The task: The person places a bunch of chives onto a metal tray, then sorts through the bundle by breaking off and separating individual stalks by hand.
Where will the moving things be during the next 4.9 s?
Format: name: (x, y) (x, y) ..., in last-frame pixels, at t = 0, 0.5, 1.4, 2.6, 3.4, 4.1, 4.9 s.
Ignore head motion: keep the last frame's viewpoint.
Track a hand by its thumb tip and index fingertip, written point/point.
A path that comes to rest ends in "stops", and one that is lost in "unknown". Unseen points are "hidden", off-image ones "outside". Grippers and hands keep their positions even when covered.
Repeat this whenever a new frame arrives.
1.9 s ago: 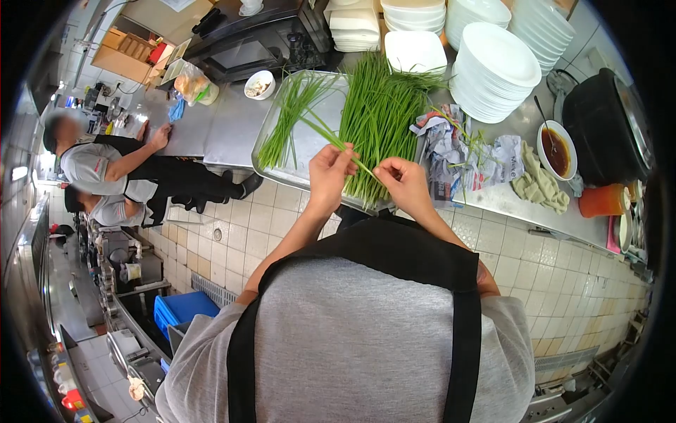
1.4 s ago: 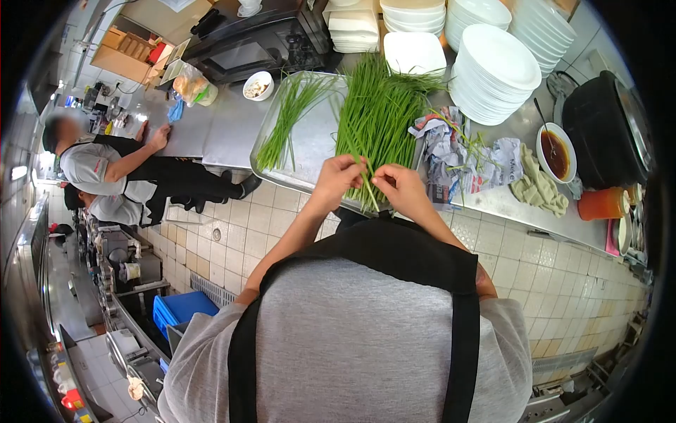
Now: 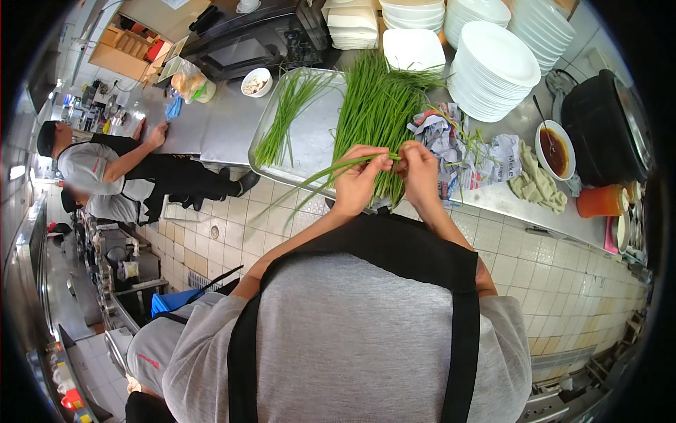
green chive stalk: (325, 171) (281, 123) hidden hidden hidden hidden hidden
green chive stalk: hidden hidden (358, 142) (320, 102) (329, 106) (314, 117) (321, 179)
left hand: (383, 156)/(384, 150) (292, 153)/(286, 154) (359, 183)/(353, 183) (366, 154)/(370, 153) (372, 155)/(375, 154) (365, 147)/(369, 142) (384, 144)/(386, 135)
right hand: (409, 146)/(404, 148) (461, 143)/(470, 133) (368, 174)/(367, 174) (376, 162)/(376, 159) (383, 160)/(383, 161) (383, 162)/(381, 158) (395, 135)/(388, 136)

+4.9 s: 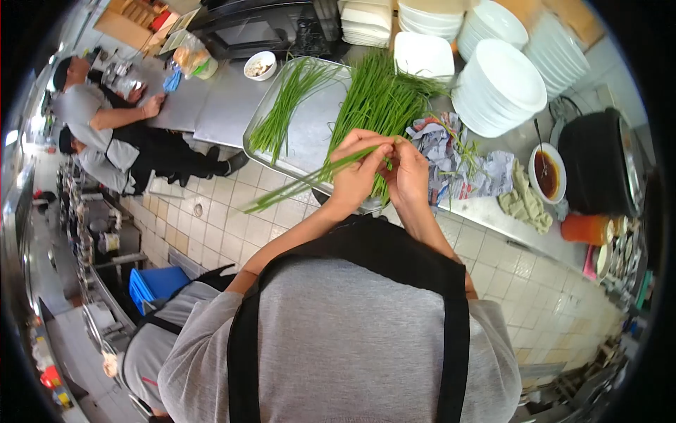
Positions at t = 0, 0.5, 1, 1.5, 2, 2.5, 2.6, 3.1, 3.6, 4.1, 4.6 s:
green chive stalk: (319, 174) (307, 211) (271, 113) hidden hidden hidden hidden hidden hidden hidden hidden
green chive stalk: hidden hidden hidden hidden (349, 140) (357, 115) (361, 110) (315, 116) (277, 92) hidden hidden
left hand: (387, 148)/(390, 140) (369, 157)/(372, 150) (271, 136)/(265, 133) (276, 133)/(266, 114) (327, 141)/(337, 144) (352, 141)/(367, 117) (353, 143)/(366, 125) (342, 136)/(353, 136) (285, 120)/(285, 117) (302, 140)/(297, 129) (329, 139)/(343, 135)
right hand: (398, 140)/(391, 141) (433, 155)/(430, 153) (341, 165)/(353, 168) (338, 175)/(350, 178) (349, 177)/(367, 161) (362, 178)/(363, 174) (362, 172)/(362, 169) (369, 150)/(365, 148) (430, 145)/(440, 143) (329, 164)/(343, 167) (335, 175)/(338, 177)

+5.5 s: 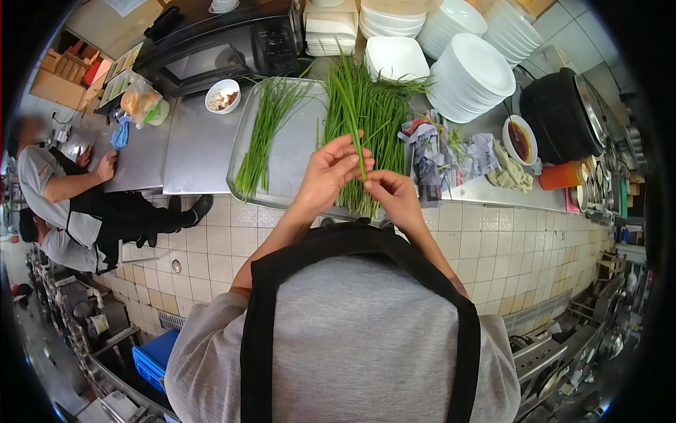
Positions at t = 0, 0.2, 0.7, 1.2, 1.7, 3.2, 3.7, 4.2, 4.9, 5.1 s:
green chive stalk: (353, 127) (353, 128) (307, 128) (311, 124) (303, 115) hidden hidden hidden hidden hidden
green chive stalk: hidden hidden hidden hidden hidden hidden hidden (335, 154) (316, 147) (317, 146)
left hand: (356, 157)/(361, 135) (355, 157)/(357, 135) (325, 139)/(319, 124) (337, 142)/(330, 131) (333, 138)/(342, 131) (278, 169)/(266, 159) (319, 198)/(311, 197) (332, 192)/(333, 181) (331, 159)/(332, 160) (334, 158)/(335, 162)
right hand: (367, 184)/(364, 182) (368, 181)/(368, 177) (435, 160)/(433, 163) (379, 164)/(376, 156) (358, 169)/(355, 166) (343, 172)/(342, 162) (338, 188)/(338, 184) (339, 188)/(341, 190) (420, 159)/(424, 163) (443, 157)/(450, 154)

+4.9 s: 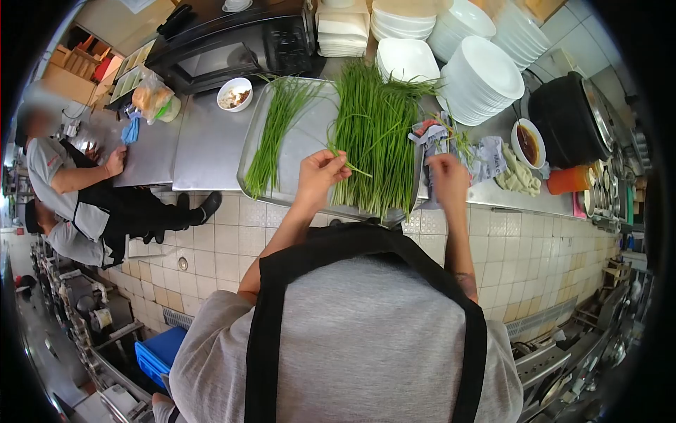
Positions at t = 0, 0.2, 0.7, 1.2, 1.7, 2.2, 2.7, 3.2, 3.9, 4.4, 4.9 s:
green chive stalk: (327, 145) (329, 144) (318, 142) (310, 134) hidden hidden hidden hidden hidden hidden hidden
green chive stalk: hidden hidden hidden hidden hidden hidden (347, 152) (326, 139) (320, 128) hidden hidden
left hand: (342, 157)/(343, 158) (345, 156)/(346, 160) (352, 161)/(354, 162) (331, 146)/(336, 146) (284, 156)/(269, 149) (333, 172)/(330, 174) (346, 182)/(349, 177) (334, 152)/(345, 141) (326, 149)/(338, 151) (273, 161)/(256, 146) (300, 161)/(293, 149)
right hand: (430, 159)/(434, 163) (452, 158)/(460, 155) (371, 171)/(372, 170) (412, 144)/(407, 143) (426, 165)/(442, 148) (362, 178)/(360, 170) (350, 183)/(351, 186) (350, 185)/(347, 186) (383, 162)/(378, 162) (411, 159)/(423, 142) (369, 184)/(368, 168)

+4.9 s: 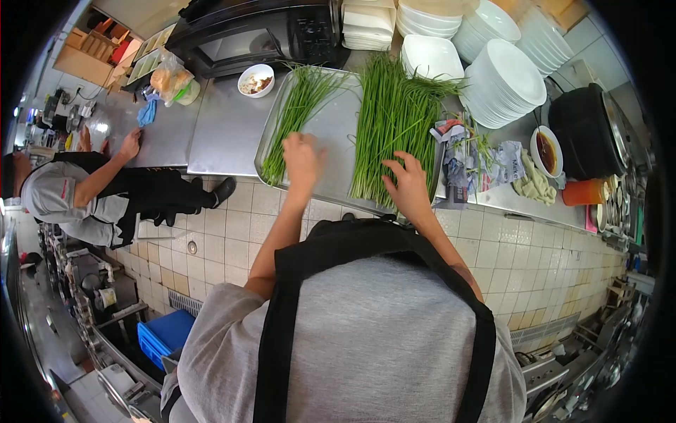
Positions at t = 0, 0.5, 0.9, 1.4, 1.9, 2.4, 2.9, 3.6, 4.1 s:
green chive stalk: hidden hidden (351, 137) (351, 134) (332, 123) hidden hidden hidden hidden
green chive stalk: hidden hidden hidden hidden hidden hidden hidden (356, 107) (380, 112)
left hand: (320, 151)/(313, 138) (359, 171)/(359, 172) (367, 161)/(375, 156) (372, 153)/(385, 151) (350, 142)/(359, 142) (316, 155)/(305, 152) (353, 181)/(348, 183) (366, 163)/(368, 158) (372, 172)/(374, 169)
right hand: (389, 179)/(389, 163) (390, 174)/(393, 165) (375, 176)/(374, 176) (382, 172)/(378, 170) (432, 149)/(425, 147) (439, 156)/(454, 141) (388, 174)/(390, 164) (373, 180)/(376, 175) (387, 156)/(384, 151)

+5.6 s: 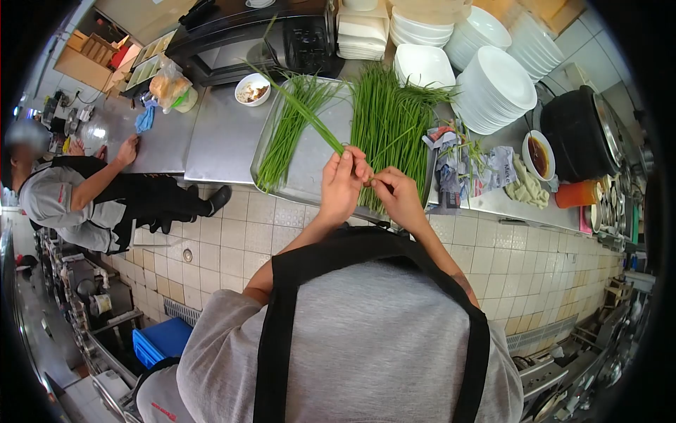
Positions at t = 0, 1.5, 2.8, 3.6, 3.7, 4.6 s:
green chive stalk: hidden hidden (341, 129) (314, 151) (315, 138) (288, 126)
left hand: (347, 152)/(360, 156) (350, 182)/(343, 180) (353, 153)/(362, 146) (362, 155)/(372, 148) (350, 145)/(360, 138) (293, 154)/(289, 151)
right hand: (376, 184)/(372, 181) (428, 157)/(437, 138) (362, 180)/(359, 181) (384, 154)/(374, 157) (377, 160)/(369, 162) (459, 149)/(480, 141)

